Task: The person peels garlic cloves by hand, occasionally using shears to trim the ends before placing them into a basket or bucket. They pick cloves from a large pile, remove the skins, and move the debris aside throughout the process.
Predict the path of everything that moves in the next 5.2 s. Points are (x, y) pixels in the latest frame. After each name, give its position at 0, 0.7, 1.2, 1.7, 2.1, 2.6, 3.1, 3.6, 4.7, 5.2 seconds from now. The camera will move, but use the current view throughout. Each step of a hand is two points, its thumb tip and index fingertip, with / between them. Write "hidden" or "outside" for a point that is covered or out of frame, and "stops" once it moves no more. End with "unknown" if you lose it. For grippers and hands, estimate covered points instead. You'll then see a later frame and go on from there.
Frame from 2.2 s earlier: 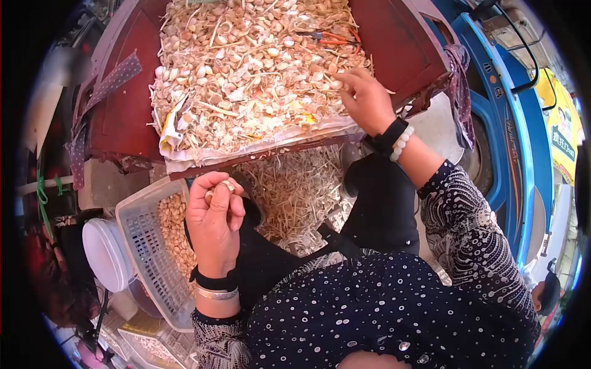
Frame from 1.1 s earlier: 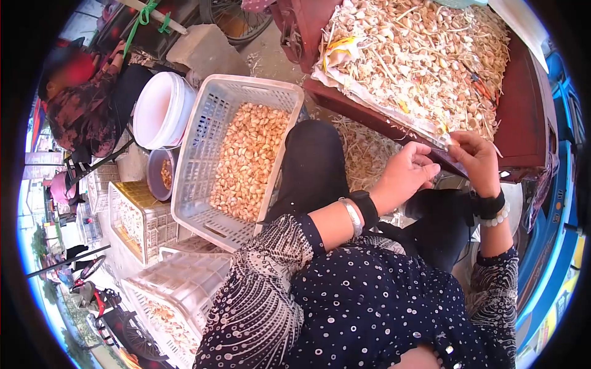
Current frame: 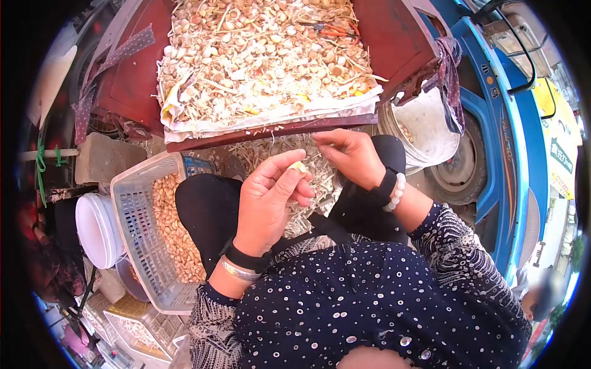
handful of garlic cloves: (298, 170) (265, 91) (267, 88) (273, 88) (273, 93) (286, 117) (276, 102) (268, 102) (282, 111) (292, 122)
left hand: (296, 168)/(300, 159) (267, 87)/(261, 86) (265, 90)/(267, 81) (279, 89)/(277, 83) (276, 91)/(277, 94) (295, 122)/(290, 118) (284, 102)/(280, 95) (278, 103)/(279, 98) (289, 112)/(300, 106) (294, 122)/(302, 122)
right hand: (323, 150)/(317, 140) (316, 99)/(315, 96) (318, 89)/(314, 82) (328, 91)/(323, 79) (276, 99)/(283, 89) (293, 117)/(300, 118) (324, 79)/(323, 76) (322, 72)/(326, 69) (297, 109)/(285, 97) (313, 99)/(319, 109)

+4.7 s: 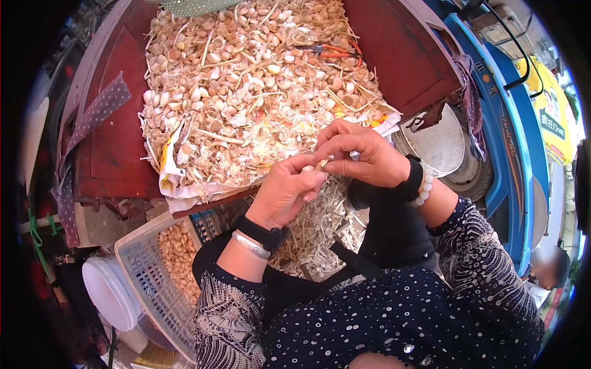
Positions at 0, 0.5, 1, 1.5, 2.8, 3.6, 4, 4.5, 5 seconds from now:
handful of garlic cloves: (309, 170) (323, 180) (288, 172) (291, 167) (333, 294) (270, 303) hidden hidden hidden
small garlic clove: hidden hidden hidden hidden (327, 134) (281, 113) (282, 116) (268, 251) (289, 315)
left hand: (320, 171)/(328, 160) (326, 181)/(333, 178) (288, 149)/(294, 149) (294, 149)/(295, 140) (356, 341)/(372, 302) (269, 310)/(262, 287) (164, 278)/(158, 266) (249, 257)/(258, 232) (298, 327)/(286, 317)
right hand: (330, 168)/(315, 157) (344, 152)/(349, 160) (310, 114)/(308, 109) (303, 139)/(310, 132) (330, 132)/(332, 129) (287, 117)/(280, 110) (285, 122)/(284, 119) (277, 255)/(273, 248) (288, 309)/(283, 303)

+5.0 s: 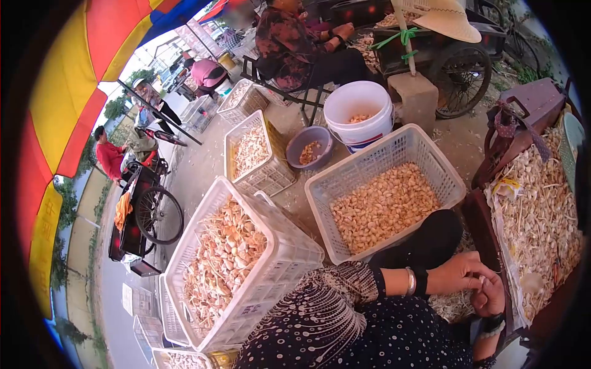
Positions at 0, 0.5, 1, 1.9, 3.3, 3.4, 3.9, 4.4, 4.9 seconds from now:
small garlic clove: (481, 280) (492, 268) hidden hidden hidden hidden hidden hidden hidden
left hand: (478, 286)/(486, 277) (493, 276)/(495, 262) unknown
right hand: (487, 278)/(479, 276) (486, 283)/(481, 278) (491, 295)/(483, 291) (501, 305)/(498, 297) (540, 263)/(549, 269) (533, 260)/(545, 255) (538, 266)/(547, 270) (551, 272)/(561, 266) (555, 276)/(564, 272)

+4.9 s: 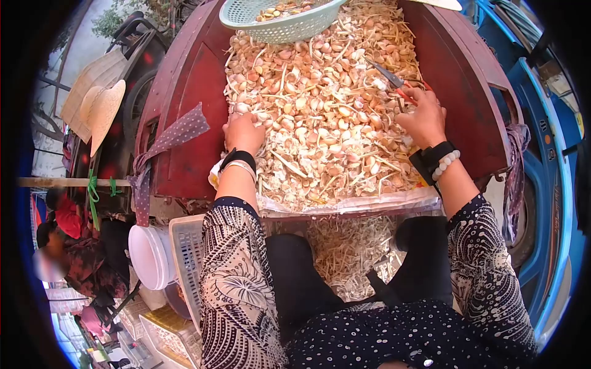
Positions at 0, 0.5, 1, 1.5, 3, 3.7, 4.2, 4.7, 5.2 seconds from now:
orange-handled shears: (402, 87) (410, 116) (410, 106) (400, 97) (411, 107) stops
dark navy cloth scrap: hidden hidden (249, 118) (249, 118) (253, 120) (285, 102) (257, 119) (263, 116) (263, 116)
white printed sack liner: (216, 173) (216, 173) (216, 173) (216, 173) (235, 180) (218, 167) (233, 172) (236, 170) (241, 177)
left hand: (262, 127)/(253, 120) (263, 106)/(245, 101) (336, 121)/(323, 110) (306, 156)/(287, 130) (280, 183)/(272, 167) (243, 167)/(208, 160) (269, 176)/(247, 157) (282, 164)/(264, 152) (323, 157)/(320, 141)
right hand: (403, 116)/(408, 94) (412, 145)/(414, 122) (406, 126)/(411, 112) (396, 114)/(408, 103) (234, 155)/(237, 147) (300, 115)/(308, 115) (255, 153)/(250, 144) (348, 196)/(358, 154) (345, 167)/(353, 133)

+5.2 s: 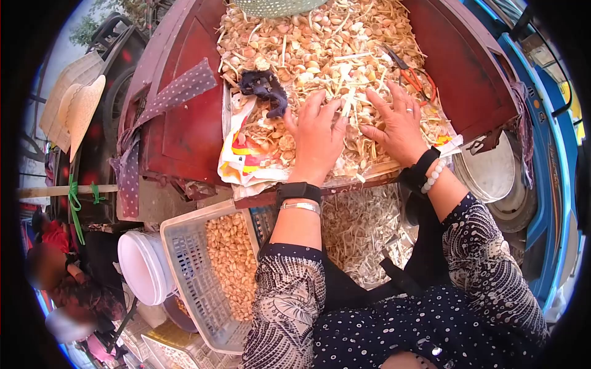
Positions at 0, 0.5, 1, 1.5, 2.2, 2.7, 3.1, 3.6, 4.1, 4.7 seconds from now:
dry garlic stalk with root base: hidden (343, 115) (348, 145) (363, 192) hidden hidden hidden hidden hidden hidden
tan garlic clove: hidden hidden hidden hidden hidden (341, 180) (336, 175) (369, 195) (325, 181) hidden
papery garlic root piece: hidden hidden hidden hidden hidden hidden hidden (400, 199) (380, 197) hidden
left hand: (343, 119)/(337, 103) (323, 127)/(291, 115) (327, 154)/(337, 135) (360, 201)/(360, 169) (355, 190)/(346, 172) (352, 187)/(350, 171) (344, 177)/(339, 157) (371, 200)/(357, 194) (335, 179)/(332, 175) (346, 165)/(342, 155)
right hand: (363, 130)/(369, 94) (348, 168)/(366, 112) (378, 143)/(371, 138) (410, 163)/(405, 141) (401, 209)/(384, 188) (385, 157)/(384, 145) (387, 188)/(377, 161) (395, 217)/(390, 202) (384, 203)/(365, 190) (372, 159)/(368, 146)

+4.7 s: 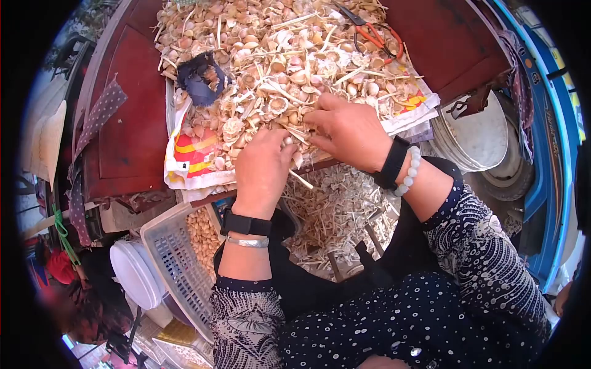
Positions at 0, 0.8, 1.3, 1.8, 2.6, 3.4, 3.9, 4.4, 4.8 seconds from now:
white garlic clove: hidden (288, 141) (300, 166) (211, 212) hidden hidden hidden hidden hidden
thin dry garlic stalk: hidden hidden hidden hidden hidden (266, 177) (262, 182) (257, 188) hidden
left hand: (291, 147)/(285, 135) (289, 149)/(286, 134) (299, 175)/(294, 165) (217, 215)/(219, 210) (197, 236)/(194, 226) (221, 153)/(216, 155) (249, 185)/(255, 187) (259, 204)/(256, 208) (276, 220)/(269, 219)
right hand: (321, 135)/(313, 121) (324, 126)/(319, 120) (309, 170)/(301, 155) (316, 220)/(299, 205) (254, 162)/(250, 160) (264, 144)/(255, 139) (273, 179)/(276, 180) (276, 223)/(265, 220) (282, 198)/(278, 200)

